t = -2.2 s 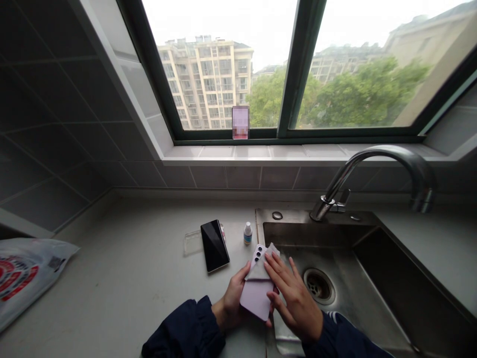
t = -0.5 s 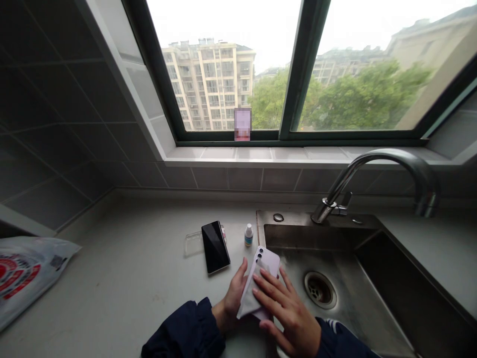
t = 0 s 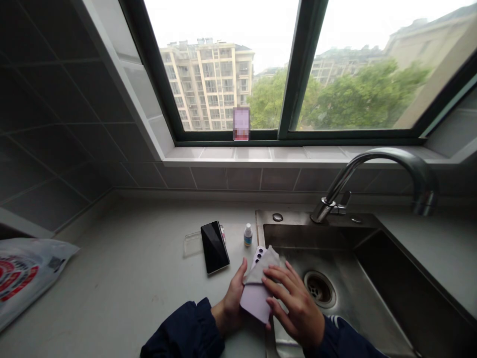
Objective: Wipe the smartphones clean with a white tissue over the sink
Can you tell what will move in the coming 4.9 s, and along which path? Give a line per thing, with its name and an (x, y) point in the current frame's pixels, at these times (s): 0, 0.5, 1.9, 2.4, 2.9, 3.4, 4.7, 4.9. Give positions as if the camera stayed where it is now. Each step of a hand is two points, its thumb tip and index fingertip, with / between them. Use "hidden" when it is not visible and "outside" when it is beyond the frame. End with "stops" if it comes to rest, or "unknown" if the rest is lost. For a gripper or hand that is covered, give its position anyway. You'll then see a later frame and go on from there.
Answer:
white tissue: (262, 268) (252, 291) (262, 271) (265, 271) (262, 272) (261, 269) (262, 295) (263, 297)
left hand: (248, 260)/(277, 273) (249, 258)/(274, 272) (245, 259)/(275, 271) (247, 259)/(275, 271) (246, 259)/(275, 271) (246, 261)/(276, 273) (248, 264)/(280, 288) (249, 265)/(280, 283)
right hand: (273, 299)/(263, 282) (267, 319)/(257, 302) (270, 304)/(260, 281) (268, 305)/(259, 282) (265, 313)/(256, 282) (266, 308)/(257, 278) (271, 290)/(261, 301) (270, 289)/(262, 303)

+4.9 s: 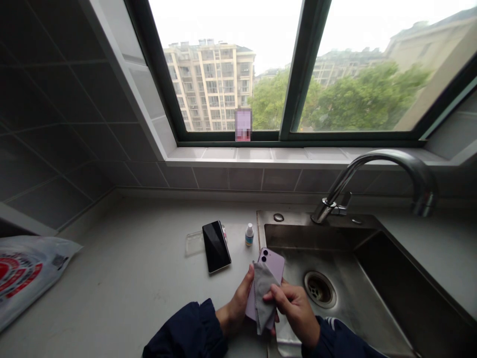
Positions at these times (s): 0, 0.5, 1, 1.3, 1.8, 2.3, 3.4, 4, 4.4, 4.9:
white tissue: (265, 295) (264, 295) (269, 263) (263, 282) (268, 263) (268, 265) (266, 274) (265, 263) (266, 261) (265, 272)
left hand: (251, 264)/(281, 283) (251, 265)/(282, 287) (250, 264)/(284, 288) (249, 262)/(282, 280) (248, 260)/(280, 278) (247, 259)/(277, 276) (249, 259)/(277, 267) (249, 262)/(278, 279) (251, 264)/(281, 285) (248, 265)/(281, 277)
right hand: (272, 288)/(263, 302) (272, 290)/(264, 300) (275, 284)/(265, 271) (274, 291)/(262, 287) (276, 284)/(266, 268) (275, 291)/(263, 275) (277, 299)/(267, 289) (272, 300)/(263, 276) (271, 301)/(264, 273) (275, 302)/(264, 282)

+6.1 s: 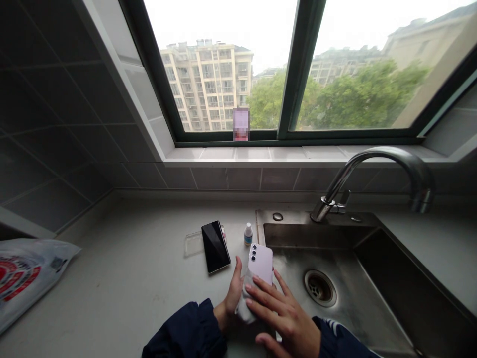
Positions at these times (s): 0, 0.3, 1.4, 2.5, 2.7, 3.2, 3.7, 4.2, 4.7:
lilac smartphone: (259, 280) (260, 281) (260, 281) (260, 283) (262, 286) (264, 294) (265, 290) (266, 297) (266, 299)
white tissue: (250, 300) (252, 290) (251, 302) (263, 292) (265, 273) (263, 267) (254, 288) (264, 269) (265, 265)
left hand: (240, 255)/(273, 271) (242, 259)/(274, 271) (239, 256)/(273, 271) (239, 258)/(275, 268) (243, 260)/(278, 273) (247, 263)/(277, 274) (246, 262)/(280, 275) (250, 266)/(279, 278) (251, 266)/(282, 282)
right hand: (259, 337)/(248, 302) (260, 323)/(250, 288) (263, 323)/(251, 304) (274, 299)/(262, 288) (276, 290)/(266, 272) (271, 293)/(266, 265) (263, 321)/(253, 290) (270, 298)/(262, 271) (271, 293)/(267, 264)

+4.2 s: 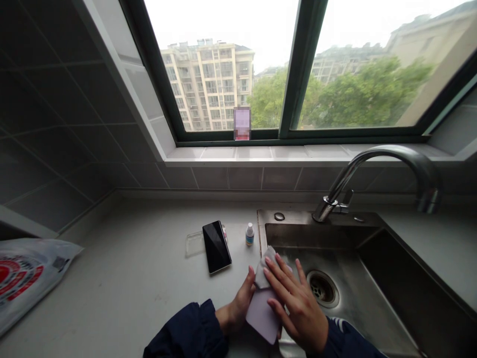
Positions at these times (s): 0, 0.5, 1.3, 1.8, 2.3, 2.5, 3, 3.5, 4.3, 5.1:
right hand: (272, 299)/(264, 271) (273, 294)/(269, 265) (270, 307)/(260, 278) (268, 307)/(263, 273) (266, 309)/(263, 272) (266, 309)/(262, 272) (264, 316)/(260, 275) (265, 311)/(261, 274) (271, 298)/(266, 268) (273, 295)/(265, 273)

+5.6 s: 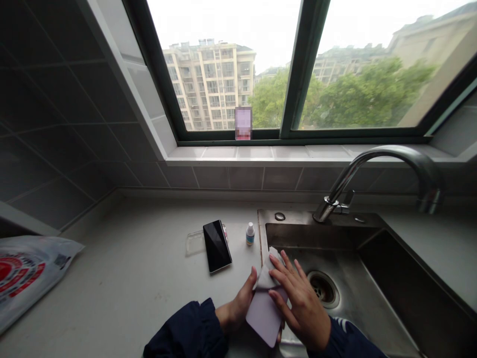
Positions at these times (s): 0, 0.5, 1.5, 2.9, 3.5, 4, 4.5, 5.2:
left hand: (253, 267)/(282, 283) (253, 267)/(285, 288) (253, 267)/(285, 293) (253, 267)/(286, 294) (252, 266)/(284, 287) (253, 267)/(283, 285) (252, 267)/(283, 282) (251, 267)/(286, 307)

